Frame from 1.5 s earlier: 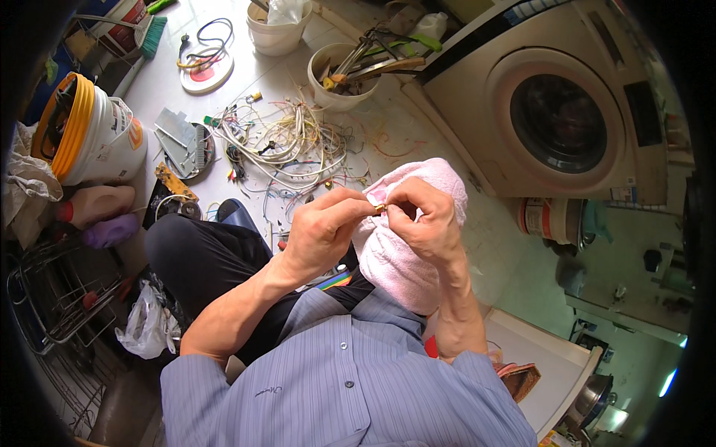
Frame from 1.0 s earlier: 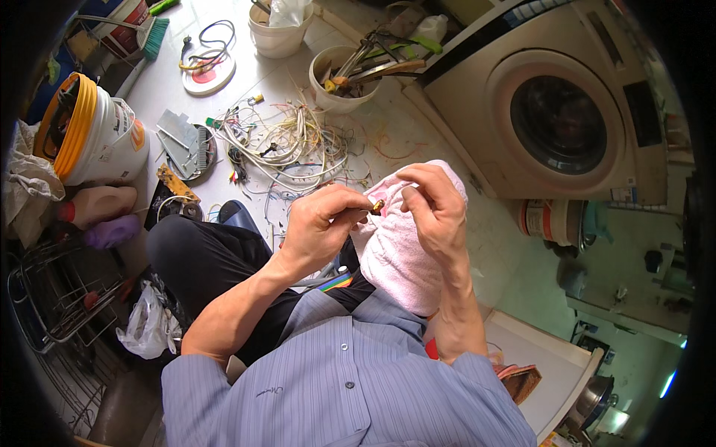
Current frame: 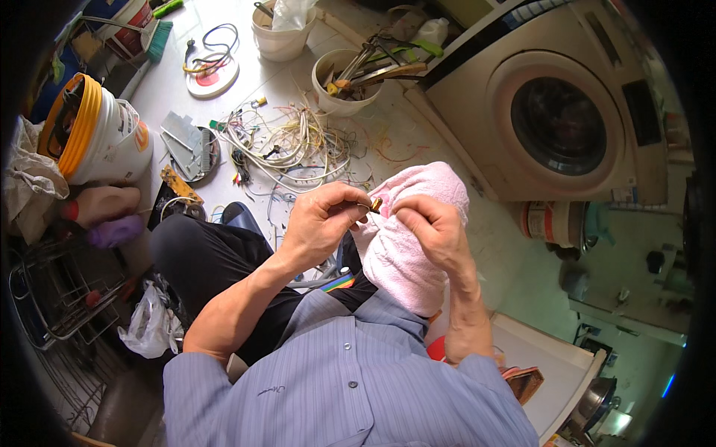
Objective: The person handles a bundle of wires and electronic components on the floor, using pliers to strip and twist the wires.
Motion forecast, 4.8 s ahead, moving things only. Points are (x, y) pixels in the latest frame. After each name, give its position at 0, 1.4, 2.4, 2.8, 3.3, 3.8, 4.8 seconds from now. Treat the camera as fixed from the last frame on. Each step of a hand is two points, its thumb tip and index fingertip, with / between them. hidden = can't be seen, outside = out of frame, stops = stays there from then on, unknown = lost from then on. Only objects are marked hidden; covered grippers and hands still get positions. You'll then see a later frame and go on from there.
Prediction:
small yellow-taped coil component: (375, 206) (372, 213) (289, 187) (292, 193) (278, 191) hidden hidden
left hand: (362, 209)/(368, 205) (367, 216)/(364, 209) (289, 183)/(290, 183) (290, 188)/(289, 187) (277, 194)/(275, 194) (315, 180)/(315, 175) (307, 194)/(304, 186)
right hand: (399, 214)/(398, 215) (475, 192)/(469, 204) (517, 282)/(516, 284) (434, 292)/(431, 294) (413, 281)/(415, 282) (449, 318)/(447, 317) (427, 281)/(424, 281)

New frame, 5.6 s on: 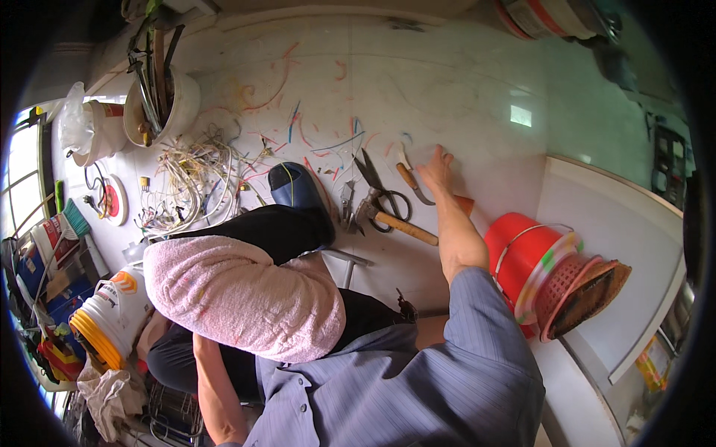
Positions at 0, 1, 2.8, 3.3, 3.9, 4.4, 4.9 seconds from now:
short blue wire piece: (339, 144) (339, 144) hidden (348, 146) (419, 179) (603, 324) (536, 245)
left hand: (199, 301)/(201, 287) (200, 254)/(201, 235) unknown
right hand: (423, 165)/(439, 149) (669, 325)/(658, 334) (334, 147)/(336, 144) (362, 152)/(365, 153) (446, 159)/(444, 157) (634, 301)/(634, 289) (544, 226)/(540, 222)

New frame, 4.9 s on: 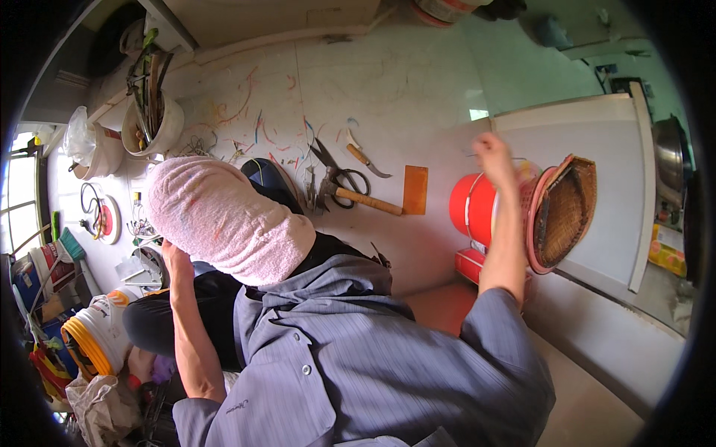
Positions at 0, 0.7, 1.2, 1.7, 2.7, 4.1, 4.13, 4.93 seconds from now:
small yellow-taped coil component: hidden hidden (136, 232) (104, 249) (116, 225) (119, 231) stops
short blue wire piece: (471, 155) (413, 180) hidden hidden hidden hidden hidden hidden
left hand: (180, 227)/(179, 218) (178, 232)/(177, 223) (133, 239)/(133, 230) (104, 260)/(102, 247) (115, 232)/(118, 221) (121, 237)/(115, 227) (121, 237)/(115, 228) (121, 238)/(109, 234)
right hand: (474, 142)/(471, 142) (453, 164)/(460, 168) (207, 129)/(199, 117) (105, 245)/(104, 241) (113, 213)/(114, 215) (121, 225)/(118, 225) stops

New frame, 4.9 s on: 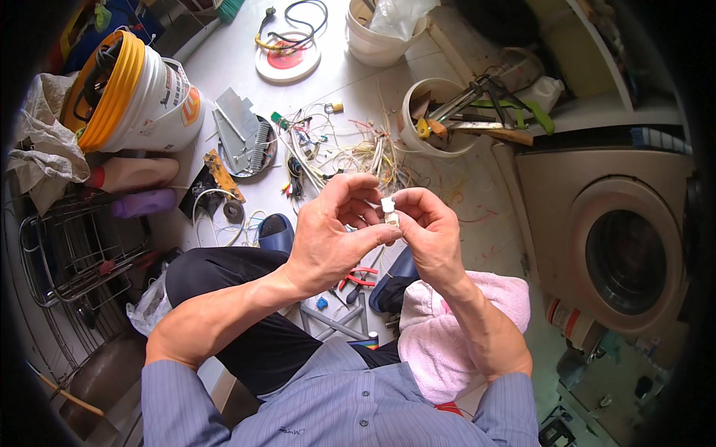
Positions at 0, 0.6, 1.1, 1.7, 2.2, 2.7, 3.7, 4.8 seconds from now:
small yellow-taped coil component: (389, 211) (389, 214) (387, 204) (384, 205) (387, 203) (382, 208) (374, 235) (391, 224)
left hand: (392, 234)/(377, 185) (393, 234)/(380, 194) (383, 212)/(390, 191) (374, 202)/(382, 192) (377, 207)/(386, 206) (371, 205)/(378, 219) (371, 235)/(372, 244) (384, 224)/(387, 232)
right hand: (394, 213)/(389, 201) (393, 214)/(388, 205) (399, 210)/(398, 203) (392, 215)/(393, 201) (398, 208)/(391, 199) (389, 217)/(385, 200) (383, 233)/(389, 233) (406, 203)/(404, 200)

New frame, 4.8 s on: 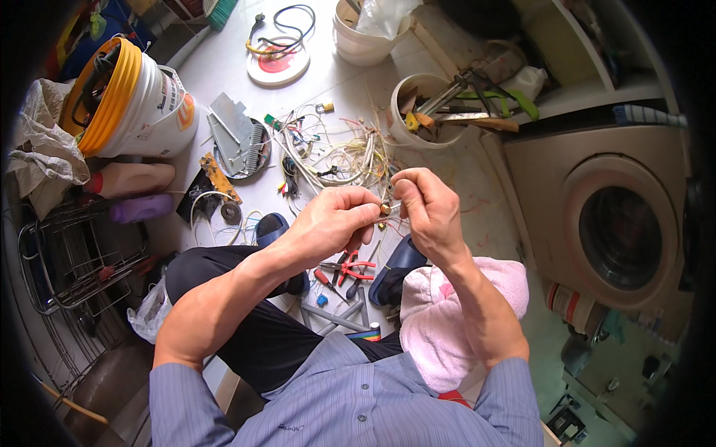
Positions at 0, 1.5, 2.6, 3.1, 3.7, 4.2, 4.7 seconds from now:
small yellow-taped coil component: (385, 208) (386, 203) (380, 200) (379, 200) (373, 197) (371, 199) (360, 138)
left hand: (377, 208)/(381, 216) (377, 200)/(382, 216) (371, 199)/(374, 216) (371, 196)/(371, 213) (369, 197)/(366, 209) (364, 197)/(362, 208) (353, 139)/(361, 156)
right hand: (397, 186)/(396, 185) (396, 198)/(389, 196) (388, 196)/(379, 197) (387, 203)/(384, 189) (381, 209)/(389, 208) (376, 214)/(385, 211) (378, 225)/(380, 223)

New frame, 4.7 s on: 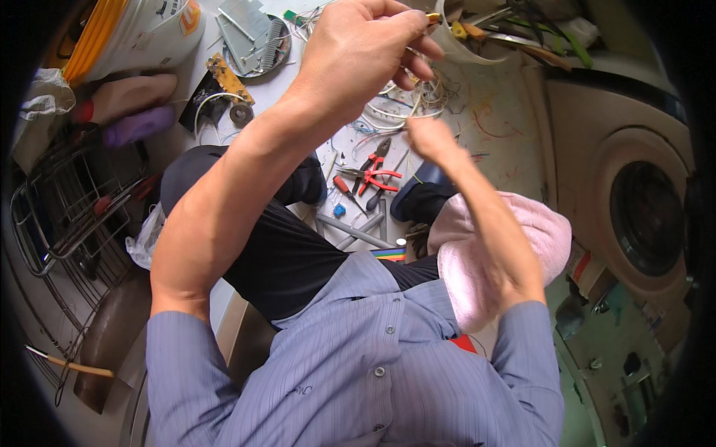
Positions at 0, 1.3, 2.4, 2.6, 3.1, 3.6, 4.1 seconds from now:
small yellow-taped coil component: (432, 19) (428, 71) (446, 69) (447, 70) (439, 81) (453, 90) (451, 89)
red-handled long-nose pliers: (370, 175) (485, 102) (474, 105) (474, 105) (472, 113) (476, 117) (477, 120)
left hand: (425, 17)/(428, 40) (414, 63)/(425, 68) (445, 63)/(443, 80) (451, 74)/(447, 77) (437, 95)/(440, 86) (453, 100)/(458, 97) (451, 99)/(455, 92)
right hand: (411, 133)/(414, 132) (485, 120)/(487, 100) (498, 123)/(504, 109) (498, 124)/(504, 108) (497, 128)/(502, 116) (482, 133)/(488, 125) (491, 135)/(495, 121)

